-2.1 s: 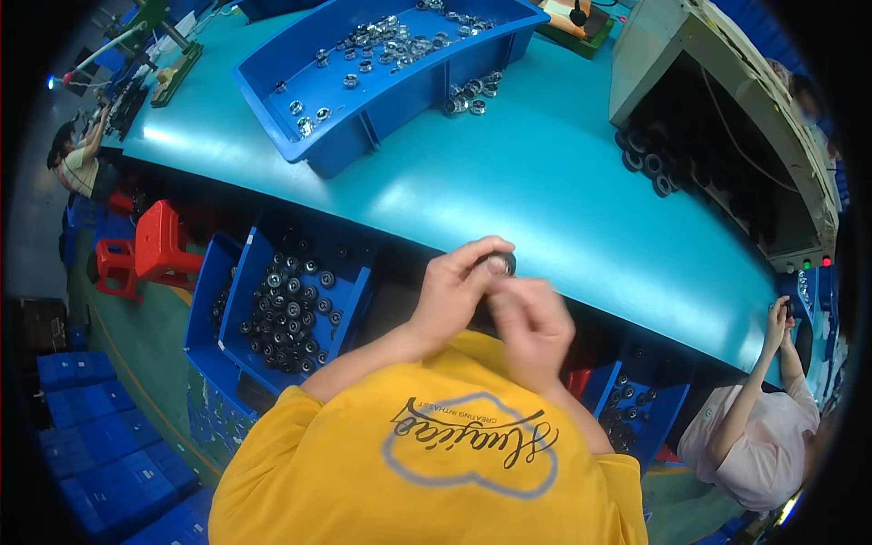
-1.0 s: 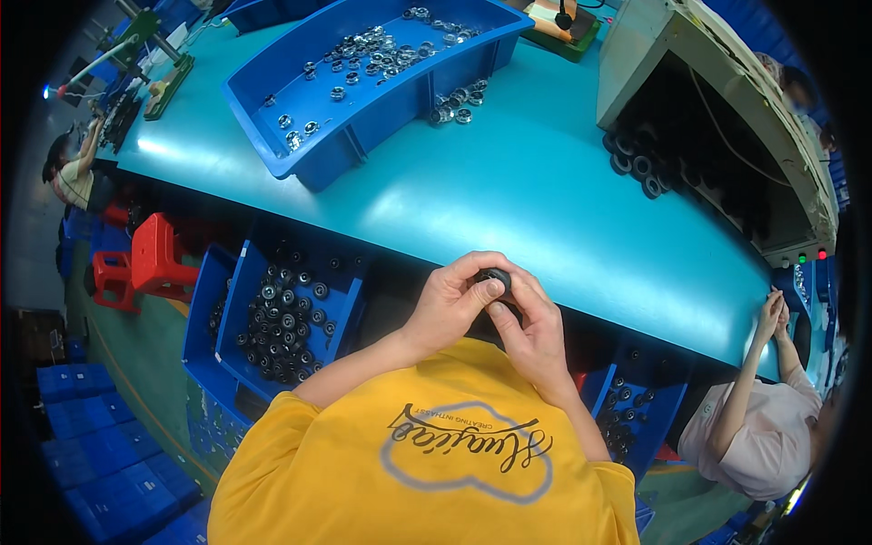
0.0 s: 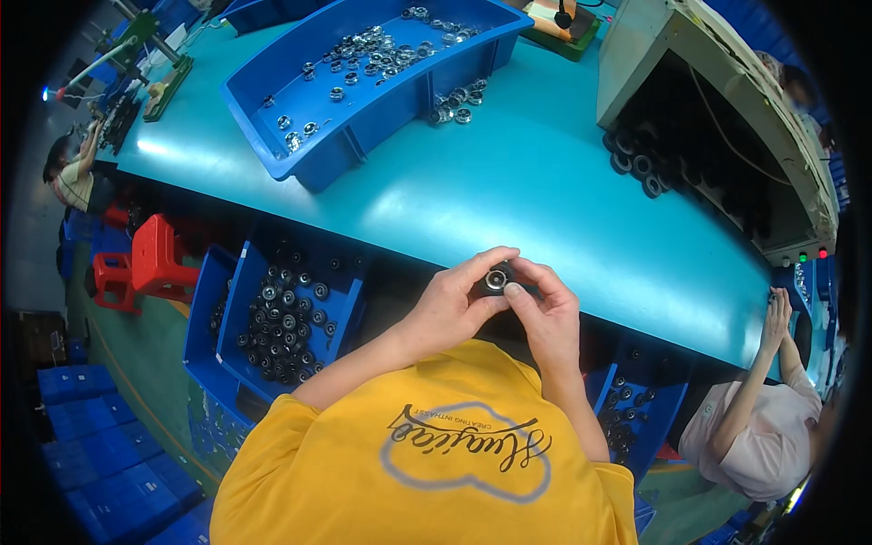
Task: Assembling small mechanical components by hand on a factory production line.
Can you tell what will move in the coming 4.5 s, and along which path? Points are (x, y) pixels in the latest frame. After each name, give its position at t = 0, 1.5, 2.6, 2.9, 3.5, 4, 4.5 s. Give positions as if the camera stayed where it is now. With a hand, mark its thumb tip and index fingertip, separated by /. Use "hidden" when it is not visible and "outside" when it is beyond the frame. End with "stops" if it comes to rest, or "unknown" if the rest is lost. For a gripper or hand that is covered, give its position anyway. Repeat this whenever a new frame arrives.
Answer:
black toy wheel with chrome hub: (496, 279) (498, 282) (494, 286) (494, 289) (323, 293) hidden hidden
black rubber tire: hidden hidden hidden hidden hidden (507, 245) (501, 264)
left hand: (502, 303)/(513, 254) (501, 295)/(512, 269) (502, 314)/(507, 269) (497, 319)/(501, 274) (320, 315)/(315, 288) (484, 254)/(497, 226) (485, 264)/(500, 244)
right hand: (506, 293)/(511, 262) (512, 280)/(503, 265) (514, 280)/(503, 268) (513, 280)/(507, 264) (621, 161)/(638, 149) (502, 267)/(518, 224) (488, 289)/(508, 251)

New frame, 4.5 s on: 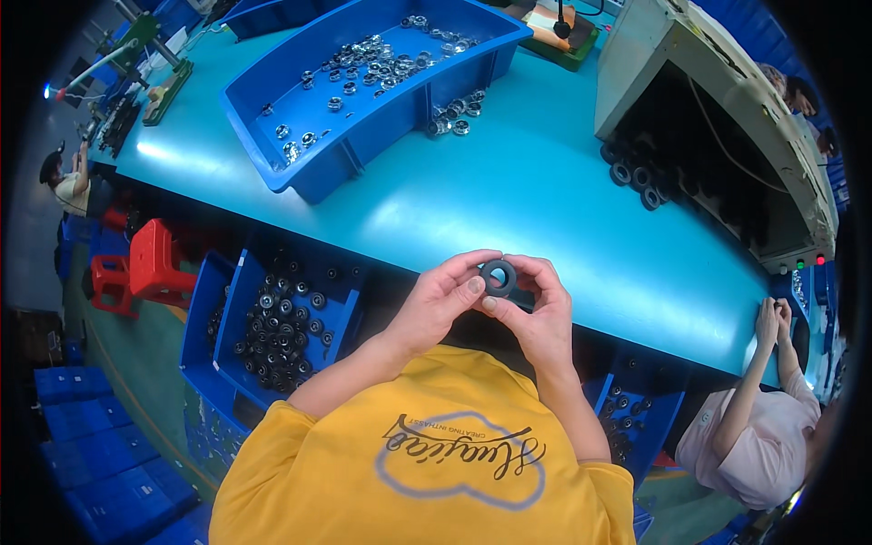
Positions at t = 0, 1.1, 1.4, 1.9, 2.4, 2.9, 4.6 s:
black rubber tire: (497, 278) (477, 278) (476, 279) (442, 271) (437, 267) (474, 270) (490, 285)
chrome wheel hub: (461, 128) (461, 128) (461, 128) (461, 128) (483, 157) (512, 274) (497, 291)
left hand: (481, 279)/(496, 258) (486, 304)/(483, 258) (486, 306)/(483, 259) (457, 296)/(449, 249) (439, 283)/(442, 241) (474, 286)/(478, 245) (483, 298)/(494, 266)
right hand: (484, 303)/(504, 265) (494, 300)/(490, 266) (492, 299)/(488, 267) (476, 161)/(477, 132) (478, 169)/(480, 152) (505, 293)/(513, 262) (494, 305)/(506, 288)

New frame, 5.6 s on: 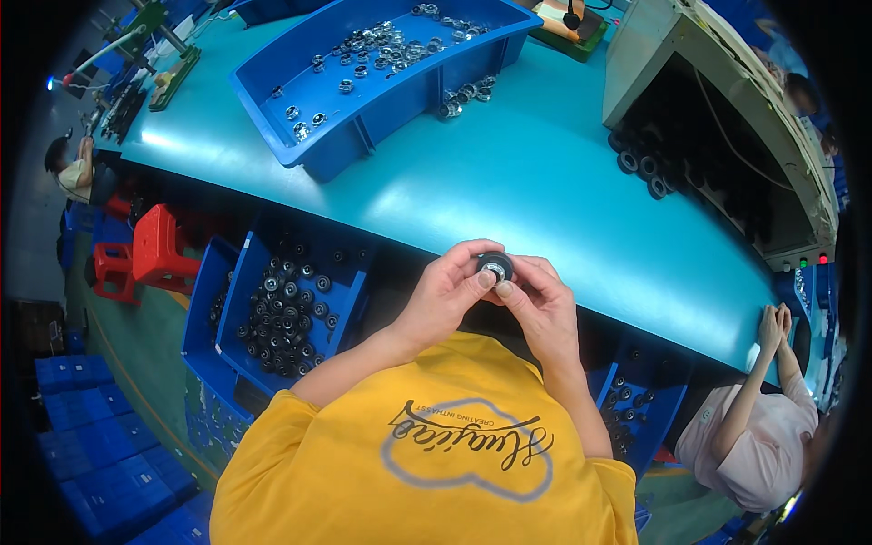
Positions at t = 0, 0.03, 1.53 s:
left hand: (493, 276)/(501, 251) (494, 275)/(501, 251) (503, 290)/(515, 240)
right hand: (497, 288)/(501, 259) (498, 287)/(502, 259) (508, 274)/(507, 253)

